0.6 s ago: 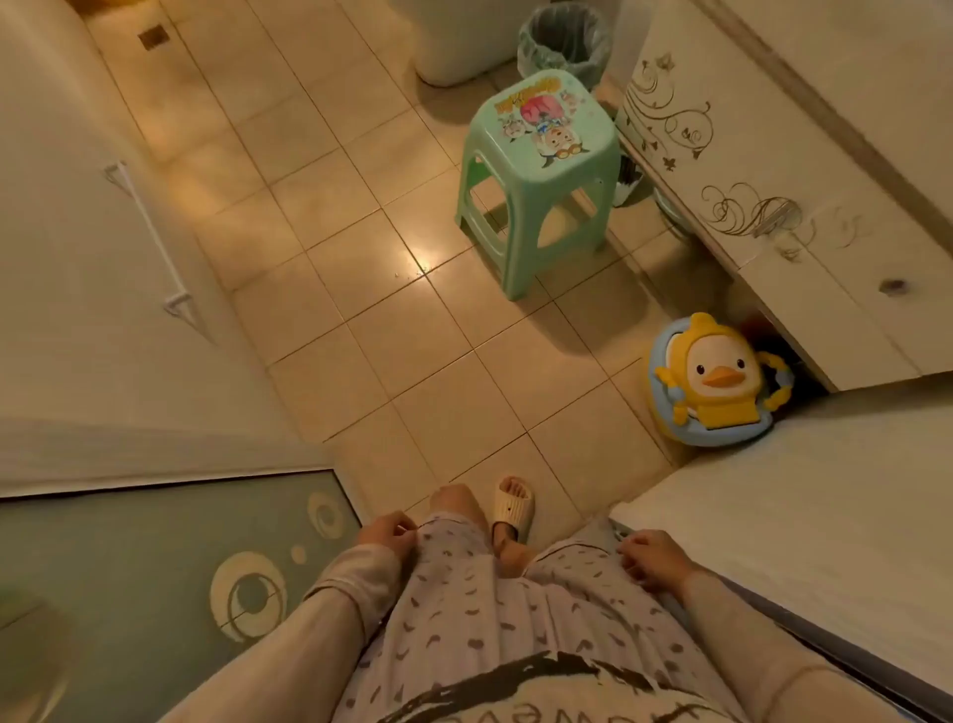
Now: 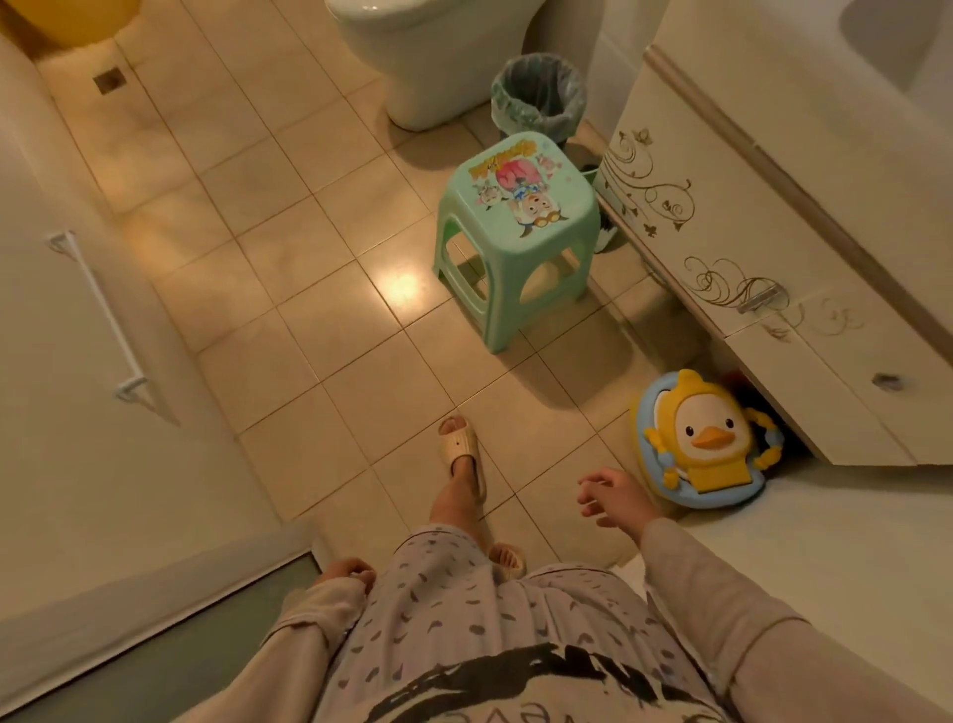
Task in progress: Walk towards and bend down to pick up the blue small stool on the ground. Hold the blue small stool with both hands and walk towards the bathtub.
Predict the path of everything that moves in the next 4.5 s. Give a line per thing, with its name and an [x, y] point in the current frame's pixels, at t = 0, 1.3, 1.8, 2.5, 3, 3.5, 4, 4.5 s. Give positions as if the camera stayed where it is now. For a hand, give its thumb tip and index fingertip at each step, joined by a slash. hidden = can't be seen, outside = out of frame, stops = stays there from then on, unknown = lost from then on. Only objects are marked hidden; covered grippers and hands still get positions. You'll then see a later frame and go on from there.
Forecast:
light blue-green plastic stool with cartoon print: [520, 192] [520, 192] [520, 192] [515, 192] [482, 160] [396, 111] [270, 67] outside
left hand: [453, 495]/[452, 498] [463, 261]/[468, 262] [465, 229]/[466, 242] [452, 211]/[473, 221] [408, 168]/[426, 188] [325, 139]/[327, 170] [181, 103]/[193, 124] [41, 26]/[58, 48]
right hand: [584, 483]/[576, 485] [618, 218]/[609, 212] [575, 158]/[574, 166] [555, 158]/[549, 171] [532, 120]/[525, 133] [438, 51]/[436, 73] [304, 0]/[315, 20] outside

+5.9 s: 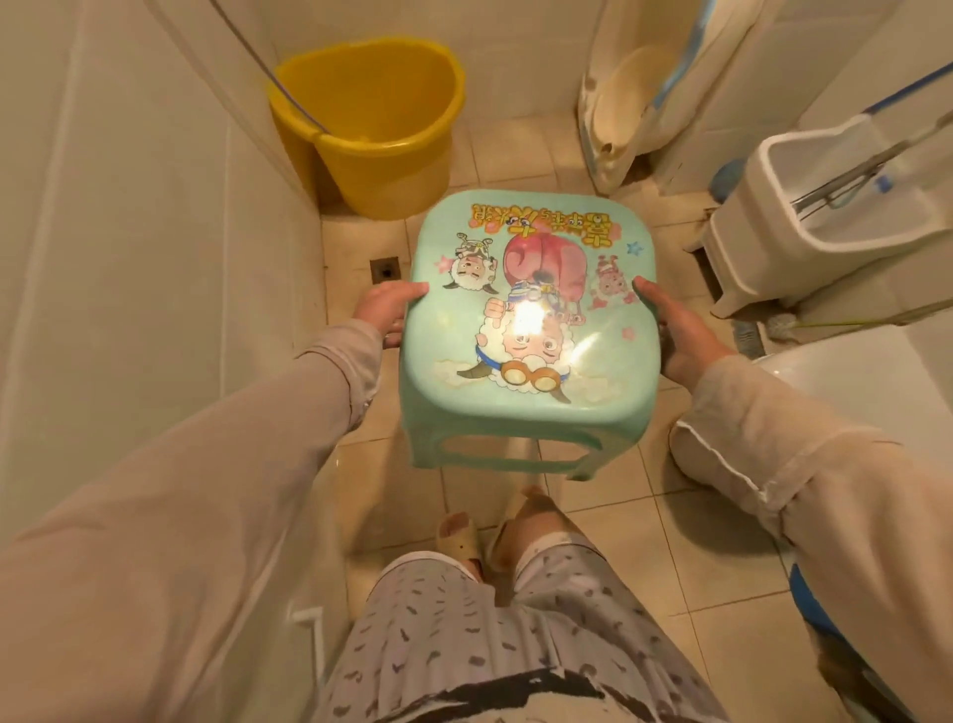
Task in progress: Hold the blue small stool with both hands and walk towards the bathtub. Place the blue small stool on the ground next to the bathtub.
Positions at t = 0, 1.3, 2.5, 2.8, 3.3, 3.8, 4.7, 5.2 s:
light blue-green plastic stool with cartoon print: [530, 309] [551, 27] outside outside outside [545, 4] [551, 39] [547, 38]
left hand: [426, 287]/[419, 289] [486, 0]/[471, 19] outside outside outside outside/[504, 13] [519, 39]/[509, 47] [515, 39]/[507, 41]
right hand: [625, 284]/[614, 298] [615, 0]/[607, 19] outside outside outside outside/[576, 1] [580, 24]/[578, 40] [577, 27]/[575, 40]

